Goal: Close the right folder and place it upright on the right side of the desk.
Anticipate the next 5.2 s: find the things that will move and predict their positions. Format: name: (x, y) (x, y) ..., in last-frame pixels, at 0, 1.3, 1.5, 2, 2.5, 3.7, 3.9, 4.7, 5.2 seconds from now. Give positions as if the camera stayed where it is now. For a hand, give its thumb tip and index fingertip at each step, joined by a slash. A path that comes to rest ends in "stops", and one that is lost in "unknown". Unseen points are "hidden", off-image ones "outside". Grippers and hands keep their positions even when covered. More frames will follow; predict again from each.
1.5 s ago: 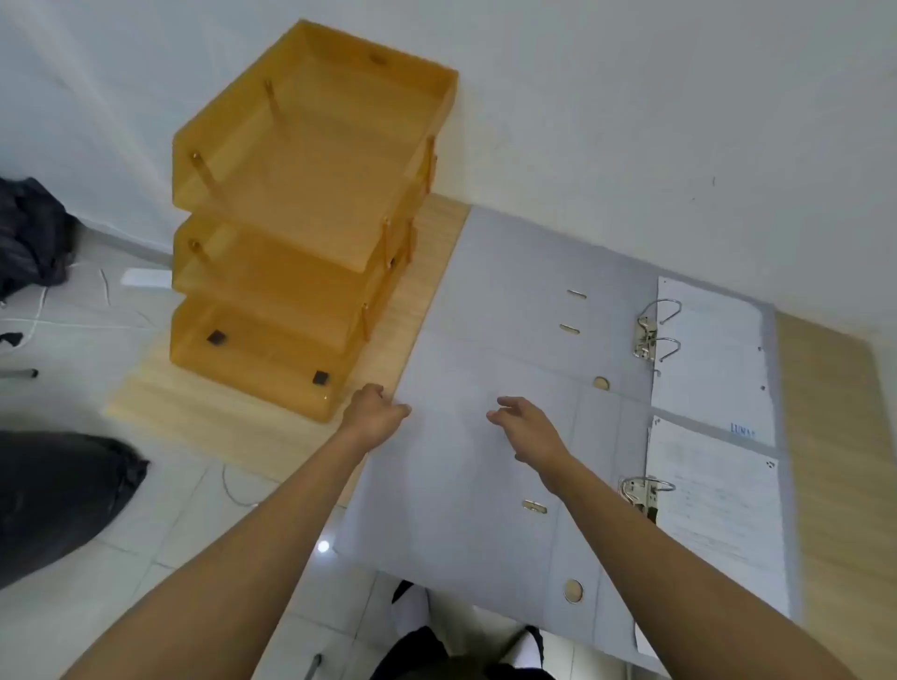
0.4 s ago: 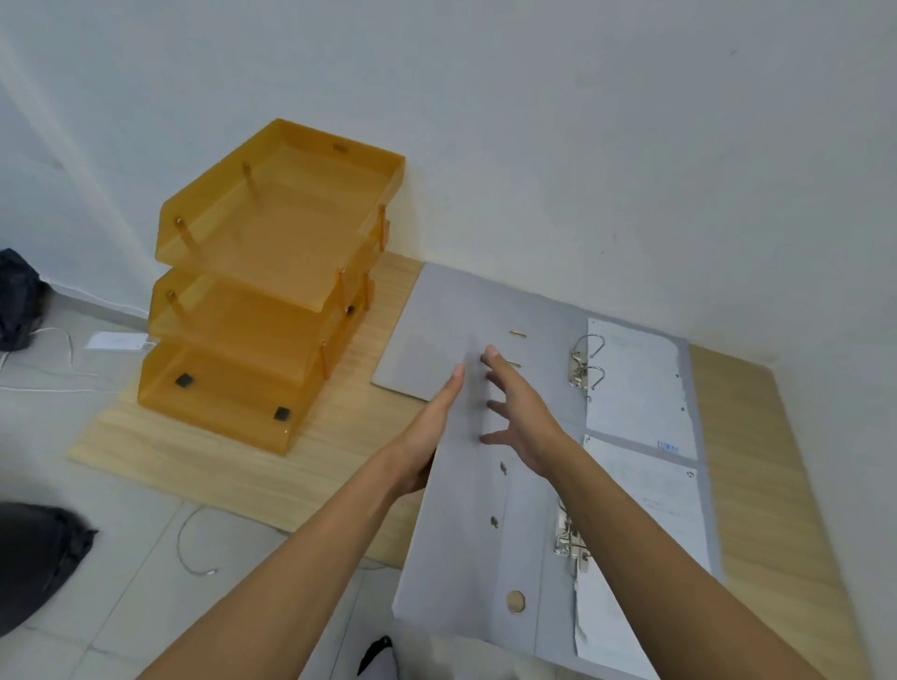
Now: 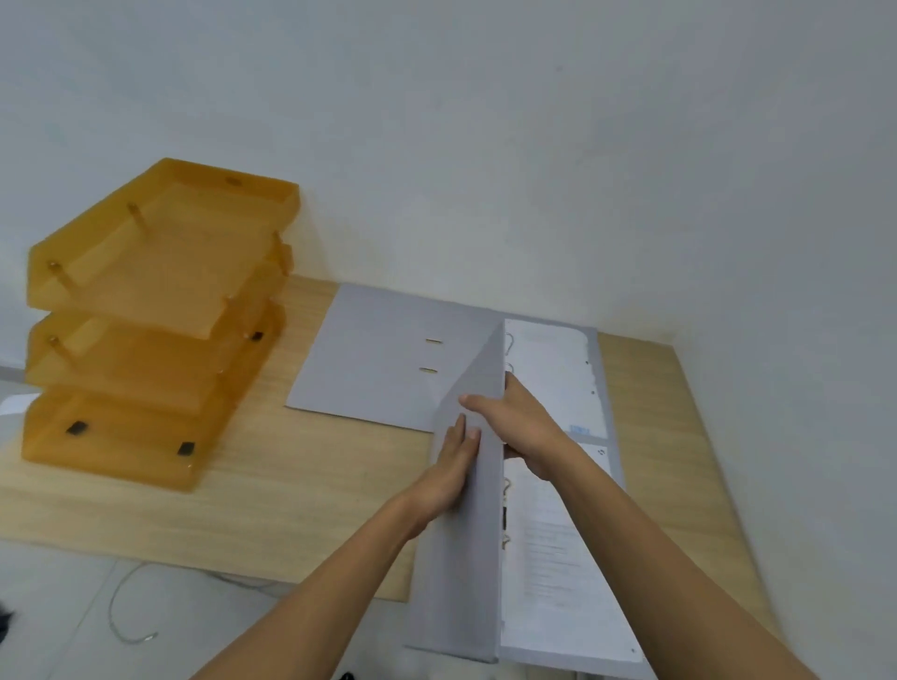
grey lever arch folder: (512, 526) (528, 540) (531, 538) (599, 514) (665, 455) (724, 363) (728, 354) (728, 353) (734, 363)
left hand: (482, 420)/(477, 409) (538, 560)/(494, 542) (540, 543)/(498, 532) (647, 467)/(651, 486) (750, 484)/(726, 432) (765, 420)/(737, 344) (768, 410)/(740, 333) (744, 413)/(728, 372) (621, 415)/(619, 416)
right hand: (462, 394)/(472, 376) (592, 554)/(591, 516) (592, 538)/(592, 512) (674, 491)/(645, 485) (770, 410)/(766, 383) (793, 406)/(790, 406) (798, 397)/(793, 394) (793, 402)/(802, 395) (673, 434)/(669, 426)

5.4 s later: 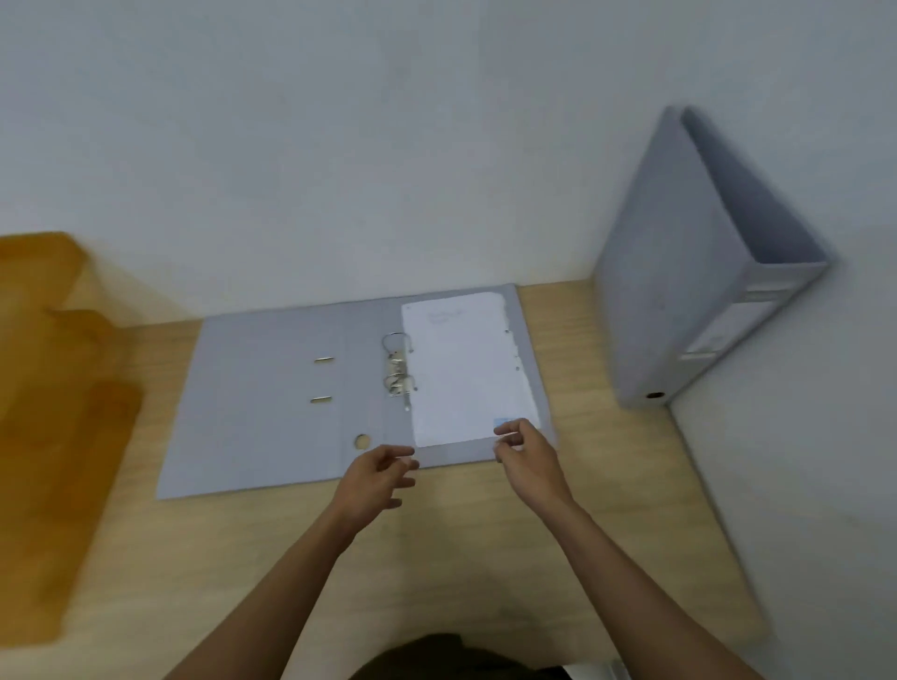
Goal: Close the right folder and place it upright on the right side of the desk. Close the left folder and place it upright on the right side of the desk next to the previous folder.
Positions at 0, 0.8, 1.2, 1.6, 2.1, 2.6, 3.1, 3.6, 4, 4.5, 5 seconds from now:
grey lever arch folder: (364, 388) (364, 388) (357, 381) (377, 378) (416, 362) (439, 401) (477, 425) (470, 429) (484, 430) (499, 371) (516, 333)
left hand: (407, 457)/(414, 453) (178, 485)/(177, 495) (96, 438)/(163, 411) (190, 373)/(241, 360) (348, 387)/(346, 358) (381, 439)/(355, 419) (431, 486)/(380, 452) (447, 493)/(389, 461) (416, 428)/(455, 450) (529, 395)/(525, 377) (561, 439)/(532, 368)
right hand: (503, 446)/(496, 436) (295, 477)/(309, 440) (245, 426)/(267, 397) (204, 371)/(225, 352) (347, 364)/(346, 322) (452, 396)/(456, 367) (538, 437)/(551, 389) (492, 463)/(496, 422) (504, 430)/(514, 408) (527, 351)/(523, 321) (550, 404)/(569, 317)

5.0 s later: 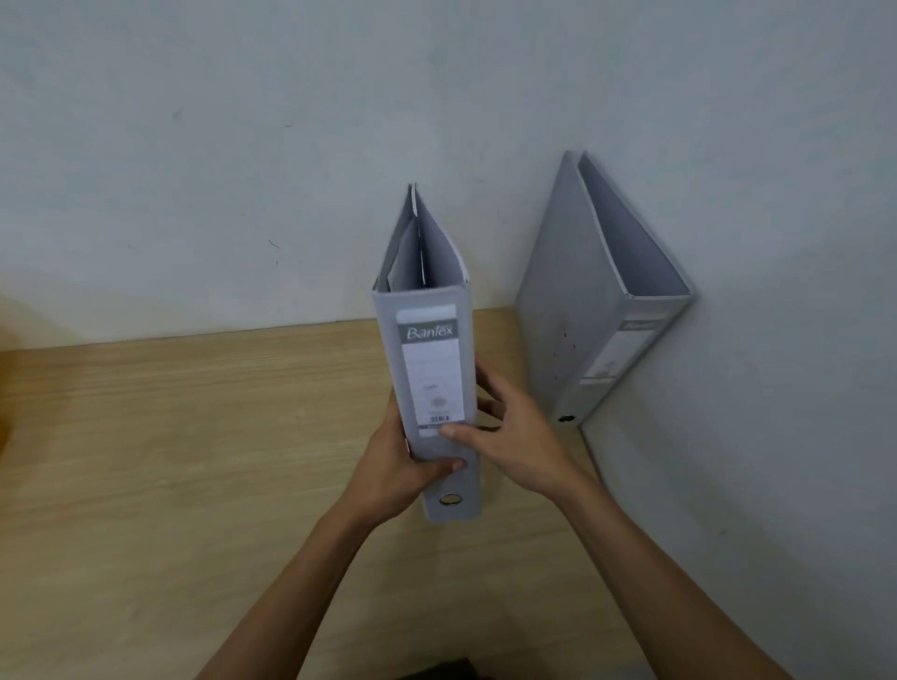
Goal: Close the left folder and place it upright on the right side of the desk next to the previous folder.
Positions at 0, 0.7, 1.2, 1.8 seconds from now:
grey lever arch folder: (432, 358) (536, 346) (545, 317) (549, 300)
left hand: (458, 465)/(433, 393) (532, 445)/(495, 354) (543, 414)/(508, 330) (540, 395)/(512, 319)
right hand: (439, 430)/(460, 342) (541, 432)/(549, 392) (554, 399)/(573, 381) (568, 384)/(575, 389)

